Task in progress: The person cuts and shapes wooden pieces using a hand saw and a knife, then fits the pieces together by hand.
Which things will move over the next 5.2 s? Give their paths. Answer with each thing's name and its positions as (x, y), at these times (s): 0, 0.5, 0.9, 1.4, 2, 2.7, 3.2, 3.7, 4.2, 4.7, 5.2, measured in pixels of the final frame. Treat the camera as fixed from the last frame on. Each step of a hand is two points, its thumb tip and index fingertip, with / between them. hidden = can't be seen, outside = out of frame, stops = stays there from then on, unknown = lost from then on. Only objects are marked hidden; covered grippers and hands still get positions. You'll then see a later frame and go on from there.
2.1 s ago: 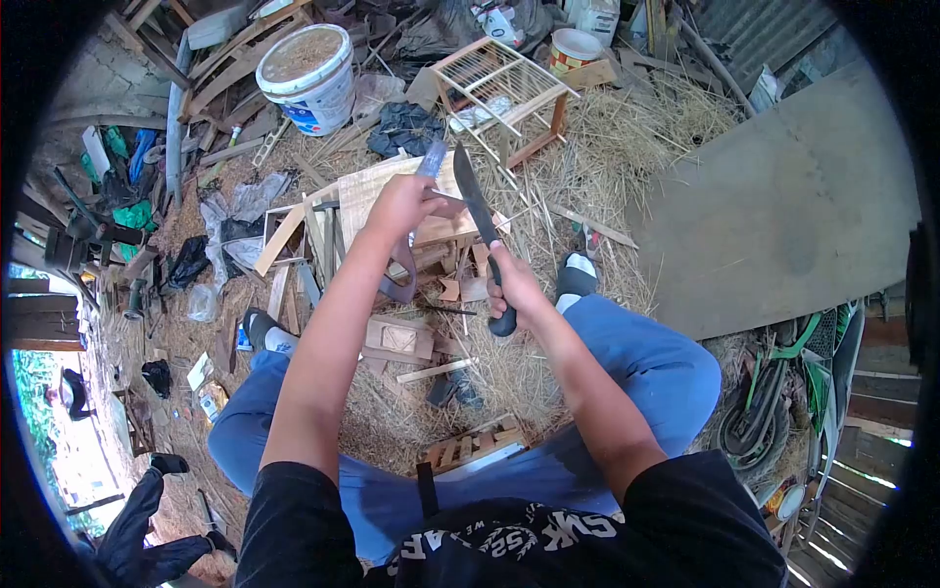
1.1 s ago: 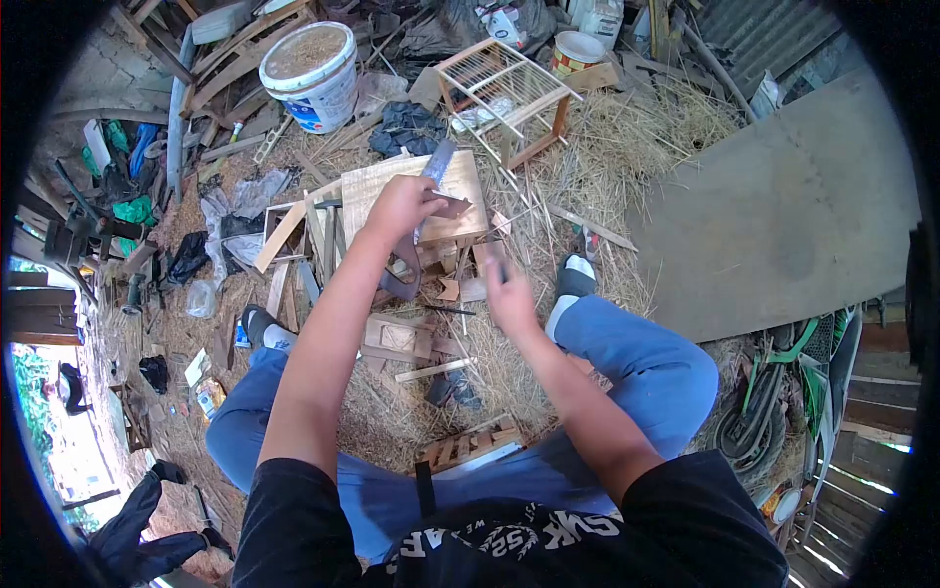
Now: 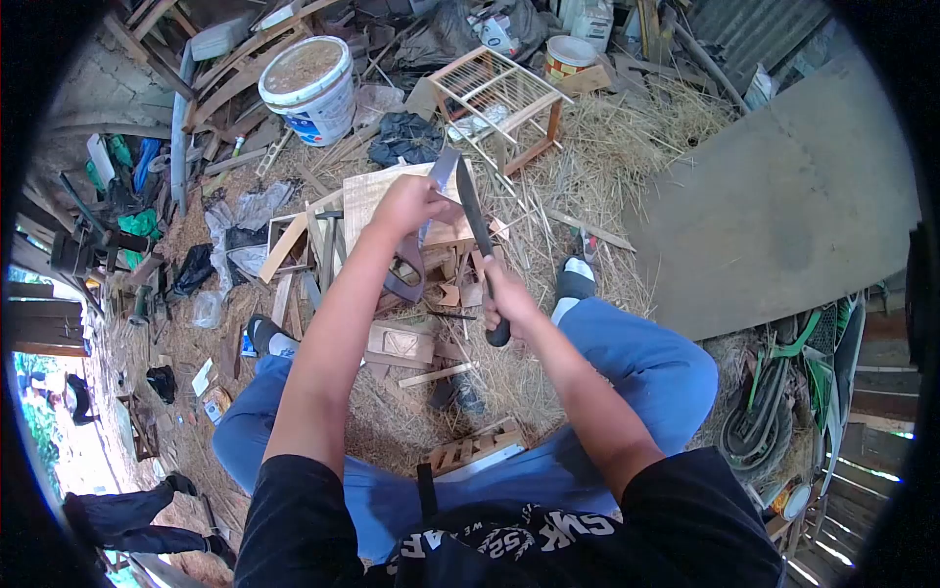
machete with black handle: (482, 241) (477, 249) (479, 234) (481, 248) (476, 258) (454, 265) (455, 252) (453, 258) (454, 258) (451, 199) (458, 257)
hand saw with brown handle: (420, 235) (419, 235) (420, 233) (432, 230) (463, 247) stops
reddish-brown flat wood piece: (444, 209) (440, 210) (441, 209) (442, 213) (442, 235) (407, 242) (414, 242) stops
light plywood board: (411, 209) (411, 209) (412, 205) (417, 201) (465, 197) stops
left hand: (445, 209)/(435, 197) (441, 208)/(434, 197) (438, 209)/(427, 199) (447, 217)/(437, 207) (440, 237)/(433, 229) (405, 242)/(396, 236) (419, 242)/(409, 236) stops
right hand: (488, 257)/(485, 288) (481, 270)/(486, 285) (484, 260)/(483, 287) (479, 276)/(484, 299) (477, 282)/(478, 312) (468, 271)/(469, 303) (464, 276)/(467, 300) (461, 281)/(473, 301) (460, 267)/(471, 283) (465, 242)/(468, 271) (466, 276)/(465, 306)

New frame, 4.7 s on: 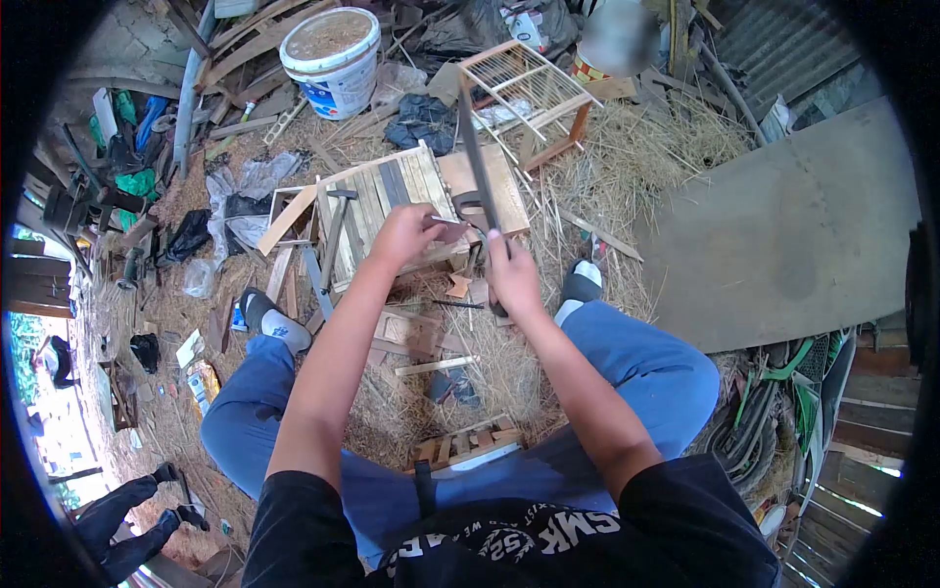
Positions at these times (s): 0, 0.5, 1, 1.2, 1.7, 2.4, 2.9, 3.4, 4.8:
machete with black handle: (483, 188) (477, 248) (473, 250) (471, 247) (477, 213) (483, 191) (480, 253) stops
right hand: (493, 234)/(491, 264) (484, 268)/(479, 299) (487, 261)/(489, 278) (477, 268)/(481, 298) (485, 249)/(483, 277) (487, 236)/(484, 266) (485, 267)/(483, 298) (481, 269)/(484, 293) (484, 277)/(488, 306)

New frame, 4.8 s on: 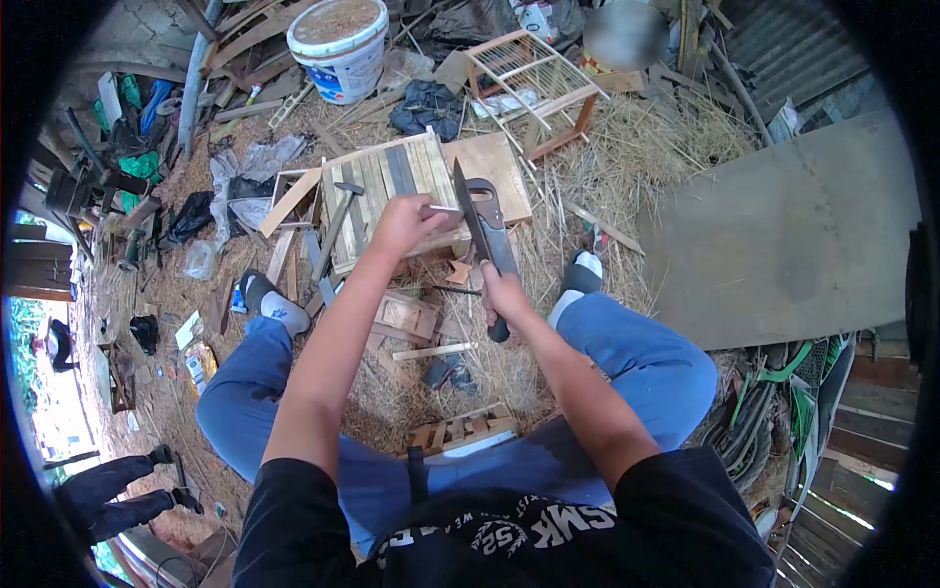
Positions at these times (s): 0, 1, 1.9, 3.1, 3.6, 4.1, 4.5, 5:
machete with black handle: (479, 241) (497, 243) (492, 224) (465, 281) (484, 331) stops
reddish-brown flat wood piece: (442, 218) (439, 222) (437, 224) (281, 241) (242, 228) (197, 233) (207, 221) (377, 257)
hammer with wooden handle: (335, 222) (335, 222) (335, 222) (335, 222) (335, 222) (343, 225) (383, 222) (506, 254)
left hand: (443, 218)/(433, 212) (437, 223)/(428, 215) (438, 223)/(427, 217) (270, 241)/(282, 233) (245, 236)/(245, 229) (219, 253)/(196, 240) (230, 247)/(207, 232) (377, 274)/(359, 254)
right hand: (484, 263)/(487, 292) (496, 257)/(493, 278) (492, 254)/(491, 282) (475, 327)/(495, 327) (481, 336)/(501, 327) (312, 255)/(321, 240) (367, 253)/(372, 243) (472, 276)/(477, 283)

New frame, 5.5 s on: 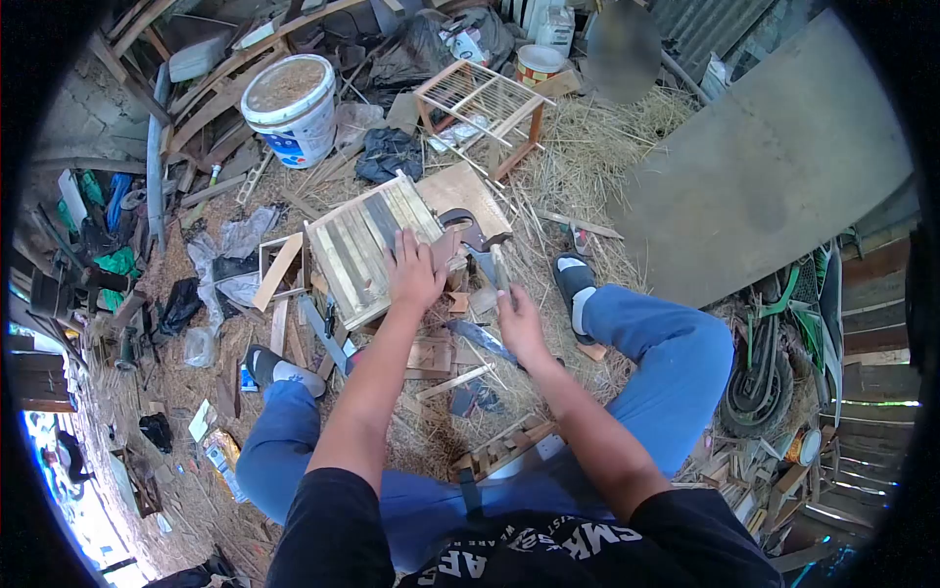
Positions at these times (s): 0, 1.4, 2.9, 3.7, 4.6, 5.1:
reddish-brown flat wood piece: (441, 248) (451, 233) stops
hammer with wooden handle: (501, 270) (485, 231) (545, 136) (498, 243) (510, 262) (494, 263)
left hand: (440, 264)/(419, 242) (437, 221)/(420, 197) stops
right hand: (500, 292)/(505, 283) (488, 247)/(495, 255) (515, 178)/(506, 198) (502, 252)/(501, 264) (505, 273)/(505, 285) (495, 265)/(497, 275)

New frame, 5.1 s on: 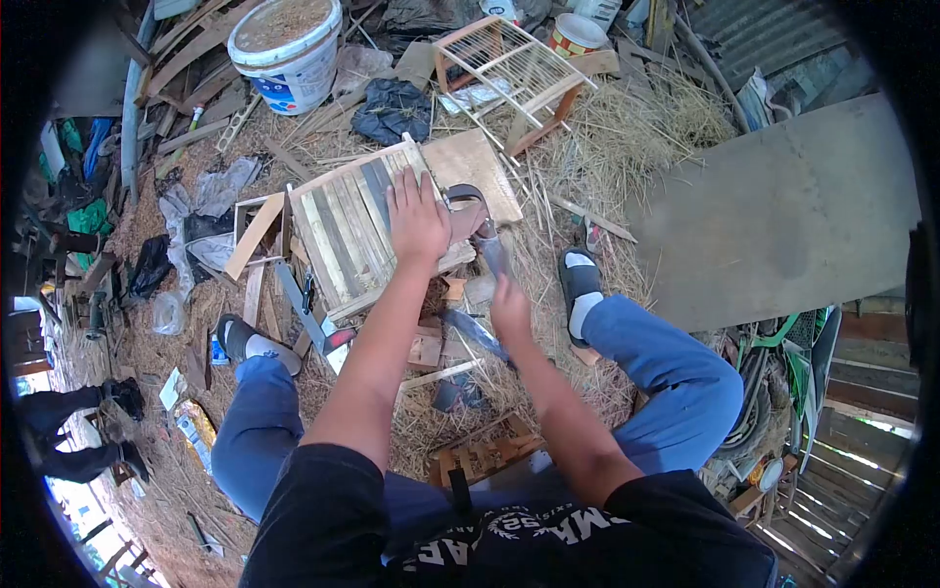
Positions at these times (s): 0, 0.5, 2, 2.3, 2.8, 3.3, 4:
reddish-brown flat wood piece: (460, 222) (461, 221) outside (352, 465) (318, 317) (344, 291) (340, 292)
hammer with wooden handle: (502, 259) (573, 160) (662, 304) (635, 295) (488, 263) (443, 339) (437, 301)
left hand: (437, 201)/(422, 173) (438, 199)/(421, 173) (402, 507)/(411, 546) (361, 372)/(339, 342) (299, 257)/(310, 246) (328, 270)/(332, 255) (279, 271)/(295, 265)
right hand: (506, 266)/(506, 274) (556, 200)/(539, 218) (620, 469)/(607, 472) (585, 442)/(579, 449) (469, 334)/(472, 342) (443, 364)/(461, 356) (441, 344)/(460, 338)

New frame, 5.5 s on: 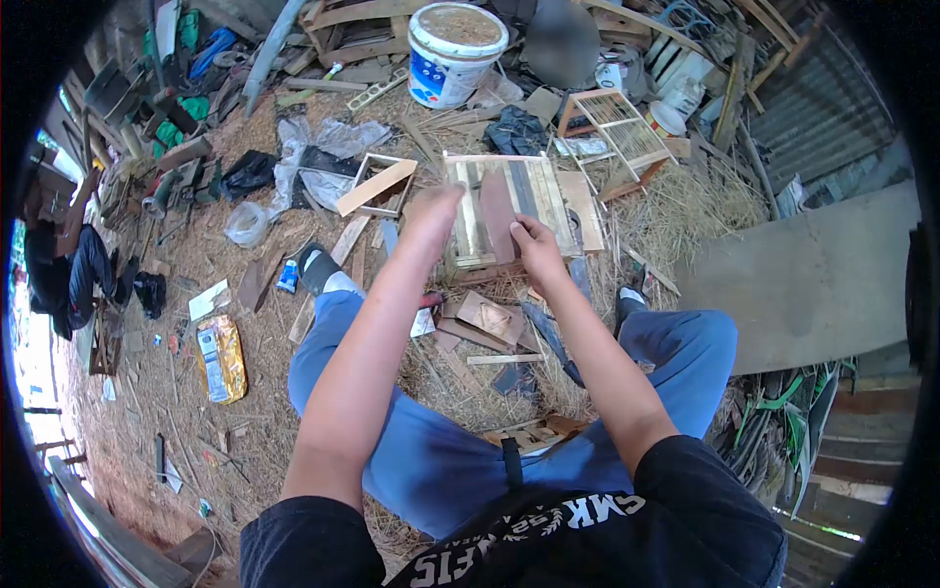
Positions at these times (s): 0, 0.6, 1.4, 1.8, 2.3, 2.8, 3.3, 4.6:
hand saw with brown handle: (577, 259) (577, 259) (572, 254) (594, 253) (659, 245) (684, 229) (669, 237) (633, 236)
reddish-brown flat wood piece: (496, 216) (531, 216) (528, 232) (516, 246) (530, 222) (552, 233) (575, 224) (578, 219)
left hand: (461, 185)/(463, 196) (528, 188)/(523, 196) (538, 231)/(532, 225) (521, 252)/(517, 239) (534, 239)/(512, 208) (553, 257)/(550, 215) (575, 239)/(571, 210) (571, 199)/(555, 180)
right hand: (512, 223)/(509, 218) (611, 239)/(603, 240) (569, 233)/(579, 221) (595, 234)/(598, 232) (673, 244)/(668, 249) (699, 247)/(700, 227) (664, 268)/(673, 245) (629, 274)/(635, 250)

